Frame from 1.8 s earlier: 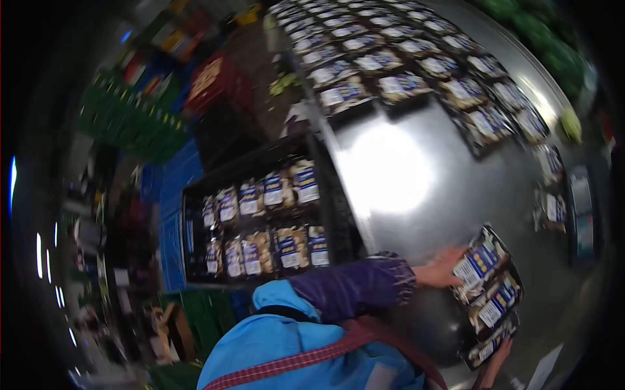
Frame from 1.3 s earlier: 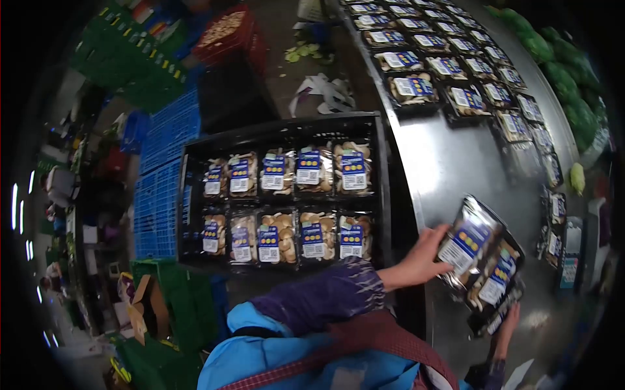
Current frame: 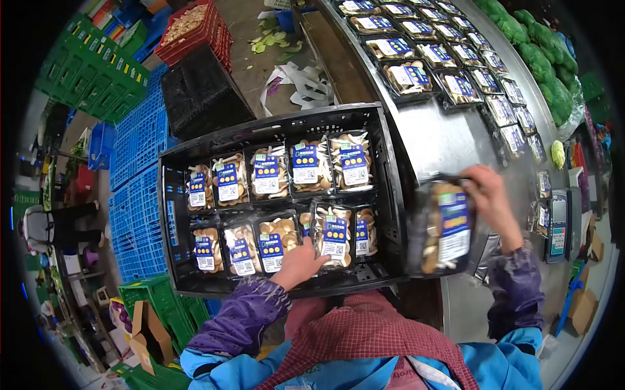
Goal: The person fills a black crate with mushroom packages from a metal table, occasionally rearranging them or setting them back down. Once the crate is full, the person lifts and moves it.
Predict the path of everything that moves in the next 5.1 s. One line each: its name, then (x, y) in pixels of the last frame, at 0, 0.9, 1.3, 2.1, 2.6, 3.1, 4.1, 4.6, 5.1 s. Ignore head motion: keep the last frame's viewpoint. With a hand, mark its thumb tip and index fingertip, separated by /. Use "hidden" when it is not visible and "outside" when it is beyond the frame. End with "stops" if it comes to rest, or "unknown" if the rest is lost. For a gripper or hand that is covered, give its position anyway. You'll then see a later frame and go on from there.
mushroom package: (333, 234) (327, 241) (338, 231) hidden hidden hidden hidden (317, 239) (317, 239)
mushroom package: (444, 226) (364, 236) hidden hidden hidden hidden hidden hidden (344, 238)
mushroom package: (485, 258) (485, 258) (485, 258) (501, 262) (531, 264) (532, 264) (523, 277) (497, 217) (289, 168)
mushroom package: (540, 216) (540, 216) (540, 216) (540, 216) (540, 216) (540, 216) (523, 241) (452, 194) (239, 173)
mushroom package: (543, 184) (543, 184) (543, 184) (543, 184) (543, 184) (543, 188) (515, 211) (387, 195) (200, 190)
left hand: (328, 257)/(307, 239) (333, 240)/(334, 209) (375, 260)/(379, 229) (363, 265)/(352, 249) (535, 180)/(542, 167) (546, 186)/(547, 167) (515, 218)/(507, 200) (393, 214)/(373, 187) (199, 203)/(187, 193)
right hand: (464, 184)/(465, 183) (361, 207)/(363, 206) (395, 226)/(396, 210) (509, 266)/(508, 271) (533, 277)/(531, 280) (536, 273)/(531, 276) (524, 280)/(522, 276) (503, 220)/(500, 207) (314, 160)/(311, 154)

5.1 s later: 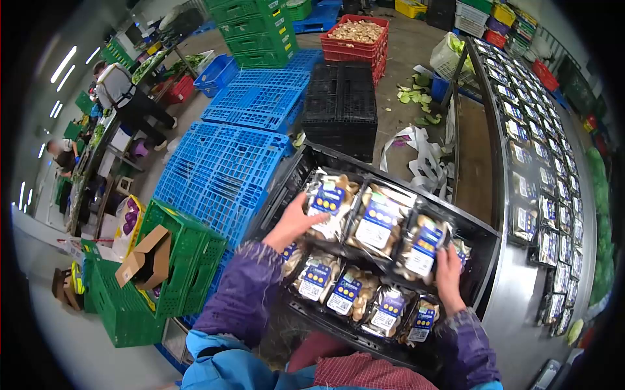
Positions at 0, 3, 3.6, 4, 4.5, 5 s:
mushroom package: (423, 246) (397, 233) (398, 226) (401, 231) (406, 231) (406, 231)
mushroom package: (379, 219) (360, 206) stops
mushroom package: (330, 205) (315, 191) stops
mushroom package: (524, 222) (524, 222) (524, 222) (524, 222) (523, 222) (530, 269)
right hand: (443, 252)/(441, 245) (417, 347)/(419, 343) (419, 346)/(422, 342) (485, 314)/(486, 310) (520, 234)/(516, 239) (529, 290)/(527, 288)

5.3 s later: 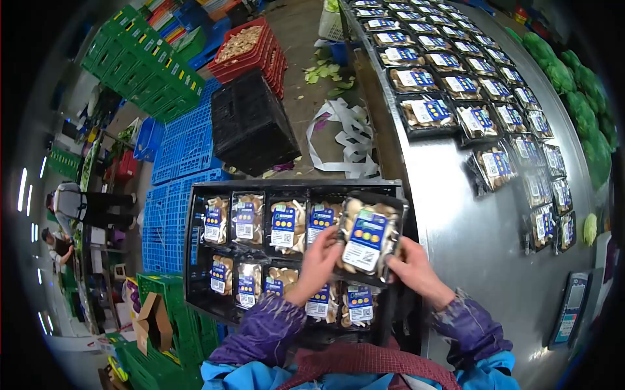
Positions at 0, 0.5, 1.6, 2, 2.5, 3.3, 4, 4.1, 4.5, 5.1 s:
mushroom package: (369, 237) (330, 226) (323, 225) stops
mushroom package: (427, 113) (427, 113) (368, 235) (370, 230) stops
mushroom package: (493, 166) (493, 166) (493, 166) (493, 166) (496, 167) (494, 240) (217, 246) (220, 244) (219, 243) (252, 289)
mushroom package: (477, 120) (477, 120) (477, 120) (477, 120) (477, 120) (469, 188) (214, 285) (216, 287) (212, 287) (215, 278)
left hand: (339, 245)/(335, 230) (334, 264)/(327, 231) (320, 259)/(314, 228) (354, 269)/(367, 241) (443, 146)/(433, 124) (448, 205)/(438, 182) (227, 297)/(231, 291) (227, 296)/(232, 290) (223, 300)/(226, 293) (198, 291)/(207, 290)
right hand: (387, 258)/(388, 254) (423, 139)/(423, 150) (383, 246)/(383, 245) (416, 213)/(429, 210) (496, 190)/(497, 194) (491, 263)/(489, 250) (213, 233)/(216, 224) (216, 232)/(218, 226) (215, 235)/(218, 227) (257, 308)/(261, 296)

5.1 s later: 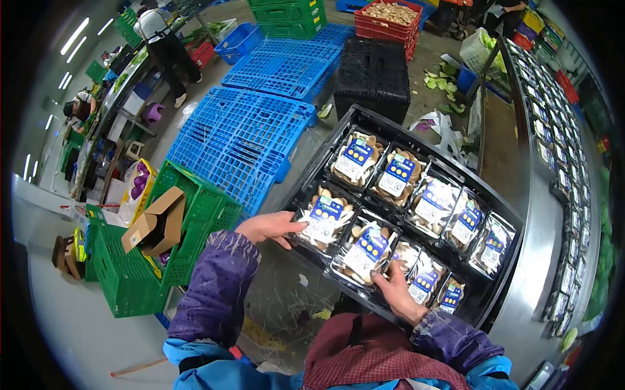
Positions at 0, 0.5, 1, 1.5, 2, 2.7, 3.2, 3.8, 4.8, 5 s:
mushroom package: (366, 249) (351, 243) (343, 240) (343, 240) (343, 240) (343, 240) (343, 240) (348, 239) (353, 243) (353, 243)
mushroom package: (557, 307) (557, 307) (557, 307) (556, 308) (548, 303) (411, 263) (404, 268) (403, 272) (396, 257) (388, 262)
mushroom package: (566, 279) (566, 279) (566, 279) (566, 279) (566, 279) (564, 280) (556, 291) (555, 289) (452, 292) (432, 285)
left hand: (307, 225)/(307, 226) (323, 219)/(314, 196) (358, 277)/(368, 237) (418, 253)/(426, 218) (548, 312)/(544, 283) (410, 269)/(387, 248) (391, 278)/(377, 268) (371, 262)/(373, 244) (413, 289)/(420, 276) (436, 295)/(450, 273)
right hand: (372, 274)/(376, 260) (353, 268)/(367, 266) (509, 268)/(509, 266) (556, 314)/(550, 319) (550, 317)/(552, 309) (562, 289)/(557, 289) (562, 304)/(556, 308) (553, 307)/(551, 306) (468, 299)/(472, 298) (436, 296)/(443, 290)

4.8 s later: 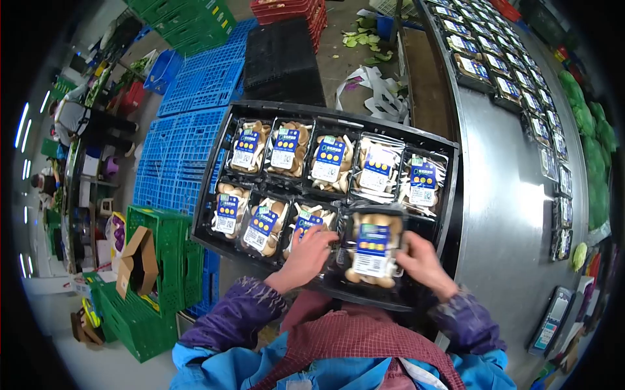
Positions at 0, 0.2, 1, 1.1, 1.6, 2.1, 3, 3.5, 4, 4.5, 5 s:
mushroom package: (373, 249) (358, 245) (358, 238) (358, 240) (354, 245) stops
mushroom package: (548, 164) (548, 164) (536, 175) (527, 184) (407, 255) (404, 256) stops
mushroom package: (562, 244) (562, 244) (562, 244) (562, 244) (562, 244) (567, 243) (525, 278) (486, 305) (361, 192) (246, 144) (245, 140)
mushroom package: (565, 212) (565, 212) (565, 212) (565, 212) (565, 212) (565, 212) (538, 232) (510, 227) (510, 227) (506, 228) (513, 225)
left hand: (329, 255)/(334, 240) (355, 255)/(361, 229) (380, 266)/(390, 235) (384, 268)/(394, 241) (407, 271)/(416, 236) (403, 268)/(413, 241) (451, 245)/(448, 219) (509, 275)/(493, 265) (337, 226)/(336, 188) (232, 153)/(216, 143) (269, 162)/(254, 132)
right hand: (397, 252)/(403, 250) (372, 254)/(381, 246) (536, 192)/(533, 192) (533, 210)/(529, 207) (411, 284)/(415, 281) (558, 235)/(566, 233) (543, 253)/(548, 254) (499, 277)/(506, 277) (457, 271)/(462, 263) (517, 242)/(522, 244) (534, 233)/(533, 235)

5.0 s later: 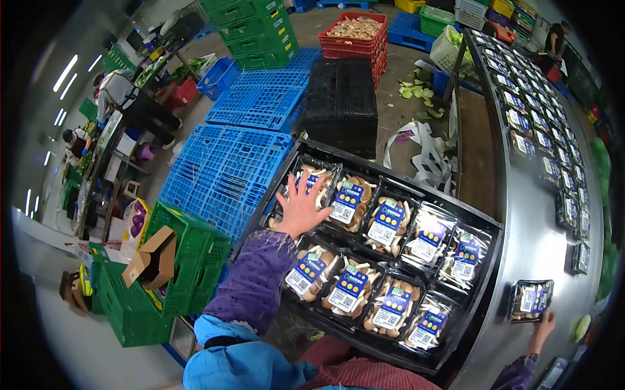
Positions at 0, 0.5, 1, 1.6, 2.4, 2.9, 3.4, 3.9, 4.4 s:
mushroom package: (530, 300) (395, 246) (344, 224) (355, 219) (345, 222) stops
mushroom package: (549, 170) (549, 170) (549, 170) (549, 170) (529, 211) (410, 229) (409, 223) (414, 224) (436, 224)
mushroom package: (522, 145) (522, 145) (522, 145) (522, 145) (522, 145) (522, 145) (529, 214) (474, 251) (412, 239)
left hand: (329, 211)/(321, 177) (329, 207)/(328, 173) (337, 199)/(337, 175) (365, 241)/(364, 213) (382, 270)/(387, 241) (395, 260)/(383, 227) (395, 262)/(400, 234) (407, 259)/(410, 225) (435, 269)/(439, 235)
right hand: (547, 309)/(546, 310) (430, 226)/(434, 223) (366, 206)/(375, 197) (540, 172)/(537, 183) (556, 217)/(556, 211) (446, 216)/(442, 200) (547, 230)/(551, 234) (519, 239)/(516, 221) (555, 214)/(562, 218)

